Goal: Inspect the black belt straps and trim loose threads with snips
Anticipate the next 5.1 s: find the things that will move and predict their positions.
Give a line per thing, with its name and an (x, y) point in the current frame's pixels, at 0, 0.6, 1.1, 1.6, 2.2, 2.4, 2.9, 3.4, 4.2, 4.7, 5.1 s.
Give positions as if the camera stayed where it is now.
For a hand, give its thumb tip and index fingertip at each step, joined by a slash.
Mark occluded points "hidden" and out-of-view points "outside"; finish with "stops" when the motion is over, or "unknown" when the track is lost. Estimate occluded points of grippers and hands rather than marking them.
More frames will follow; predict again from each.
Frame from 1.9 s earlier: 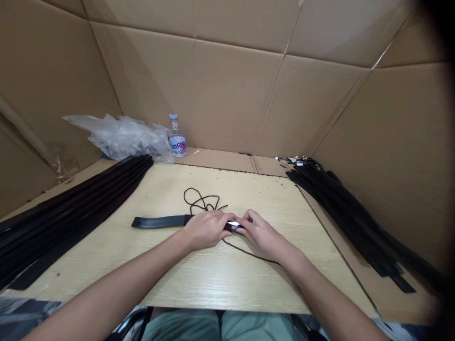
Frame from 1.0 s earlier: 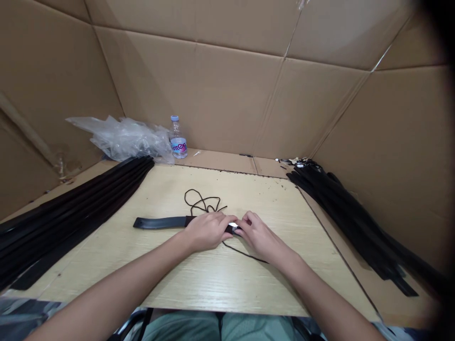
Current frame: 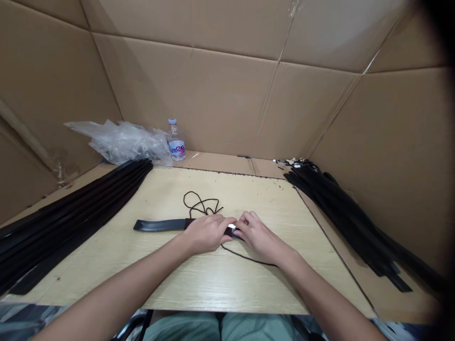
black belt strap: (205, 226) (204, 225) (205, 226) (206, 227) (207, 225) (207, 225) (209, 222) (219, 210) (220, 208) stops
thread snips: (236, 227) (239, 229) (237, 230) (236, 230) (253, 223) (257, 216) (265, 224) stops
left hand: (231, 238)/(234, 222) (231, 238)/(232, 222) (232, 239)/(232, 223) (232, 241)/(234, 225) (231, 238)/(234, 222) (231, 238)/(236, 228) (232, 233)/(231, 221) (206, 218)/(205, 210) (208, 211)/(210, 202) (207, 208)/(211, 199) (211, 210)/(215, 198)
right hand: (236, 233)/(233, 230) (241, 236)/(232, 225) (240, 236)/(232, 226) (238, 236)/(233, 233) (251, 226)/(243, 218) (255, 218)/(250, 212) (236, 231)/(232, 220) (243, 218)/(238, 209) (243, 218)/(241, 213) (244, 218)/(244, 222) (243, 217)/(244, 224)

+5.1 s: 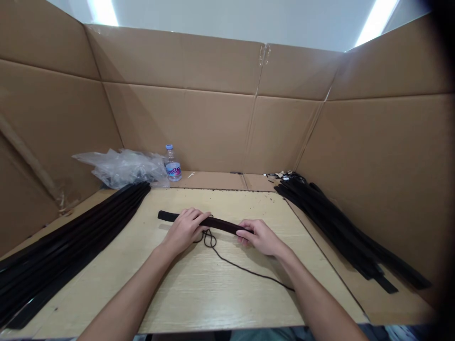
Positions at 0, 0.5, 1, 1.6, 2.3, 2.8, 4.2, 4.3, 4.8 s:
black belt strap: (218, 224) (219, 225) (221, 222) (220, 222) (221, 225) (180, 220) hidden hidden hidden
thread snips: (256, 236) (256, 236) (256, 236) (256, 236) (256, 236) (256, 236) (255, 230) (256, 228) (253, 226)
black cord: (211, 242) (211, 242) (211, 242) (211, 242) (211, 242) (211, 242) (207, 239) (209, 239) (209, 224)
left hand: (207, 227)/(211, 216) (203, 226)/(199, 219) (198, 227)/(203, 219) (200, 228)/(200, 220) (201, 226)/(200, 223) (153, 235)/(162, 221) (197, 226)/(198, 221) (210, 228)/(209, 222) (204, 199)/(203, 202)
right hand: (237, 232)/(239, 239) (240, 233)/(242, 238) (249, 232)/(241, 225) (248, 231)/(241, 221) (247, 230)/(243, 228) (254, 219)/(253, 205) (263, 234)/(256, 226) (261, 232)/(256, 224) (293, 208)/(294, 205)

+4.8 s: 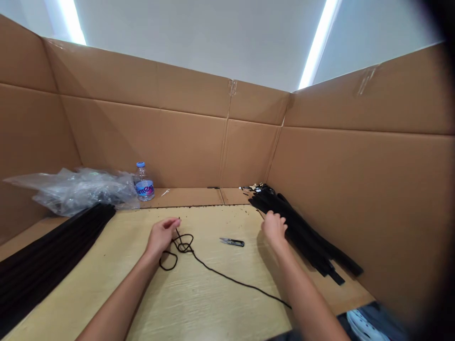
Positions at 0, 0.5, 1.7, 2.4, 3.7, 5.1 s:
black cord: (186, 248) (170, 257) (175, 263) (176, 262) (176, 264) (168, 257)
black belt strap: hidden hidden (203, 225) (211, 225) (210, 225) (205, 214)
left hand: (181, 222)/(180, 224) (138, 214)/(139, 213) (184, 229)/(184, 230) (185, 228)/(185, 228) (184, 228)/(184, 227) (180, 211)/(179, 215)
right hand: (267, 221)/(267, 217) (292, 214)/(295, 213) (183, 230)/(187, 227) (197, 237)/(196, 226) (191, 231)/(193, 228) (198, 216)/(198, 218)

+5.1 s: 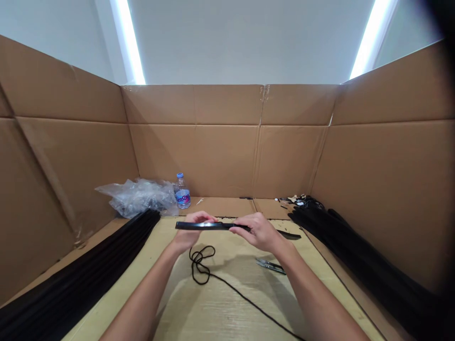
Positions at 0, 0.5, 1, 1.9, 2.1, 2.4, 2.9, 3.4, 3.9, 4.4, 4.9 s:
black cord: (203, 268) (206, 273) (204, 270) (202, 268) (198, 265) (207, 264) (211, 262) (220, 262) (211, 255) (210, 254) (203, 251)
black belt strap: (239, 227) (251, 228) (248, 236) (246, 227) (242, 224) (237, 223) (241, 225) (265, 217) (263, 232) (252, 226) (247, 216)
left hand: (214, 221)/(212, 225) (226, 232)/(226, 238) (219, 225)/(220, 230) (200, 213)/(196, 217) (209, 221)/(209, 215) (226, 218)/(229, 218) (233, 216)/(233, 222) (236, 215)/(239, 220) (234, 222)/(234, 224) (225, 214)/(230, 219) (208, 209)/(209, 212)
right hand: (232, 229)/(231, 230) (232, 227)/(237, 230) (224, 238)/(230, 240) (231, 228)/(228, 222) (233, 228)/(229, 221) (238, 228)/(232, 221) (241, 231)/(238, 221) (243, 212)/(247, 213) (236, 229)/(241, 232) (233, 228)/(232, 220) (241, 220)/(238, 215)

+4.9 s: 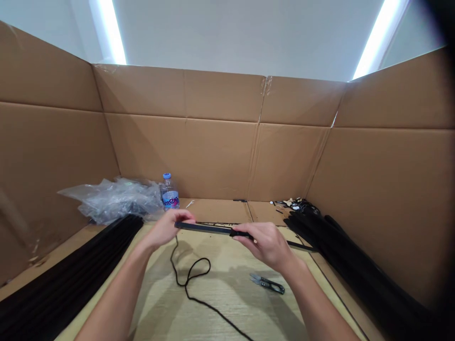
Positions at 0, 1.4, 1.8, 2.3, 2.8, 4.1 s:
black cord: (191, 276) (212, 274) (209, 278) (213, 281) (210, 302) (211, 278)
black belt strap: (245, 234) (248, 249) (247, 245) (249, 241) (250, 242) (249, 254)
left hand: (198, 222)/(199, 224) (229, 246)/(228, 244) (229, 228)/(220, 235) (233, 230)/(225, 230) (235, 233)/(227, 230) (229, 225)/(221, 236)
right hand: (238, 239)/(234, 231) (241, 259)/(238, 253) (231, 241)/(235, 219) (233, 235)/(237, 219) (235, 240)/(238, 223) (234, 229)/(233, 231)

